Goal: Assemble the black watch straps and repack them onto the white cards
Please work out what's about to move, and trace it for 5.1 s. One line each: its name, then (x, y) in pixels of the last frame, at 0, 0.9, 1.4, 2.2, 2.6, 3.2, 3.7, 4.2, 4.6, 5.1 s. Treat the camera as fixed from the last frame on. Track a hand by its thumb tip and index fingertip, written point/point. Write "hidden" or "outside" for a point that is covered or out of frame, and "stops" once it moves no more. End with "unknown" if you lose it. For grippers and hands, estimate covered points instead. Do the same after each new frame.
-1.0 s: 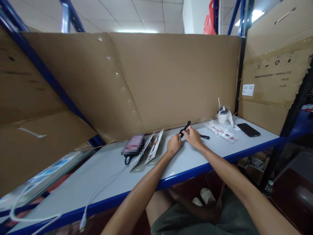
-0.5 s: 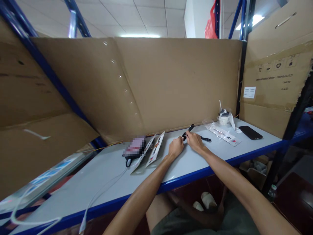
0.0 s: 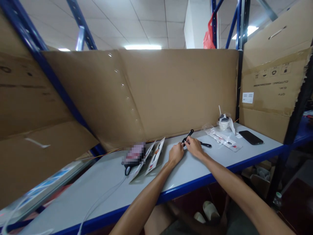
black watch strap: (186, 138) (188, 139) (184, 136) (189, 138) (188, 138) (182, 137) (187, 137) (194, 144) (182, 139) (181, 141)
left hand: (183, 144)/(183, 147) (184, 145)/(184, 148) (182, 140)/(185, 146) (186, 140)/(185, 146) (186, 140)/(185, 148) (181, 139)/(182, 145) (186, 139)/(185, 148) (193, 143)/(188, 152) (182, 142)/(183, 146) (180, 145)/(181, 149)
right hand: (186, 142)/(186, 142) (186, 144)/(186, 142) (202, 146)/(202, 148) (189, 137)/(189, 142) (189, 139)/(191, 143) (200, 147)/(200, 151) (193, 141)/(193, 142) (196, 131)/(199, 133) (213, 139)/(212, 137) (208, 140)/(205, 139)

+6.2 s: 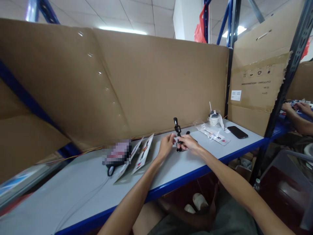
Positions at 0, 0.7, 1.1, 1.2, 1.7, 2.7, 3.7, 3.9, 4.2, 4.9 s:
black watch strap: (178, 132) (197, 133) (197, 134) (197, 133) (187, 140) (168, 138) (169, 142) stops
black watch strap: (187, 134) (186, 139) (186, 137) (179, 132) (161, 141) (161, 140) (164, 144) stops
white product card: (143, 153) (143, 153) (143, 153) (143, 153) (143, 153) (143, 153) (148, 144) (151, 143) (153, 143) (152, 140)
left hand: (176, 136)/(177, 140) (186, 144)/(183, 147) (183, 140)/(183, 143) (177, 136)/(176, 140) (163, 144)/(163, 147) (164, 144)/(163, 144) (145, 147)/(146, 147) (151, 148)/(152, 147) (156, 151)/(151, 147) (154, 134)/(160, 136)
right hand: (177, 138)/(178, 143) (196, 141)/(197, 147) (196, 141)/(197, 146) (196, 141)/(197, 146) (188, 148)/(192, 153) (164, 150)/(167, 149) (189, 147)/(194, 157) (196, 145)/(203, 155) (200, 144)/(206, 155) (195, 147)/(199, 157)

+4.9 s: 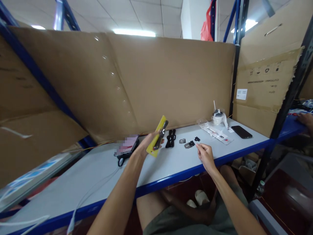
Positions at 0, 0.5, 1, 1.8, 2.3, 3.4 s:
white product card: (157, 136) (167, 130) (169, 131) (172, 135) (172, 133) hidden
wide black watch strap: (161, 134) hidden hidden hidden hidden (168, 133)
left hand: (159, 131)/(164, 133) (167, 127)/(168, 124) (160, 129)/(168, 124) (168, 132)/(174, 126) (170, 130)/(174, 127) (161, 133)/(172, 127)
right hand: (197, 144)/(201, 154) (194, 145)/(199, 155) (178, 146)/(179, 150) (175, 142)/(178, 148) (179, 142)/(176, 144) unknown

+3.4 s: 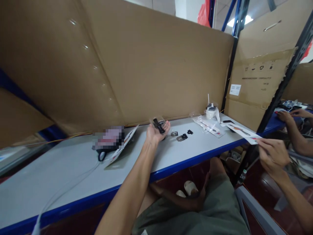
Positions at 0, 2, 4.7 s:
wide black watch strap: (158, 125) (181, 127) (210, 141)
clear plastic packaging: (157, 121) (176, 128) (192, 118)
left hand: (151, 125)/(163, 119) (182, 120)/(182, 119) (195, 124)/(195, 122)

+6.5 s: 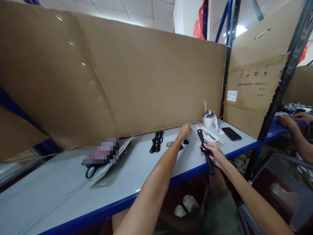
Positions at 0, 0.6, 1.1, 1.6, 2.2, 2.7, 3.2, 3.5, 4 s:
wide black watch strap: (206, 151) (206, 151) (206, 151) (189, 140) (166, 131) (173, 133) (172, 134) (167, 131) (171, 134)
left hand: (190, 131)/(190, 130) (198, 125)/(195, 126) (194, 123)/(191, 124) (176, 124)/(178, 133) (168, 131)/(167, 139) (172, 136)/(170, 143) (172, 136)/(170, 143) (168, 134)/(169, 139) (168, 140)/(168, 141)
right hand: (203, 143)/(200, 148) (204, 143)/(200, 148) (204, 143)/(200, 148) (188, 131)/(188, 136) (175, 126)/(173, 131) (170, 128)/(173, 137) (171, 129)/(173, 136) (173, 129)/(173, 132) (170, 137)/(170, 138)

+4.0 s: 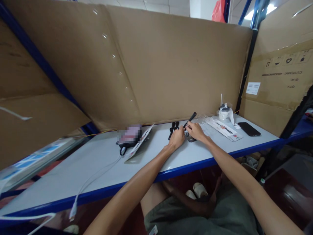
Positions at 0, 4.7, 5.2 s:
right hand: (186, 127)/(186, 129) (193, 124)/(191, 124) (190, 124)/(187, 127)

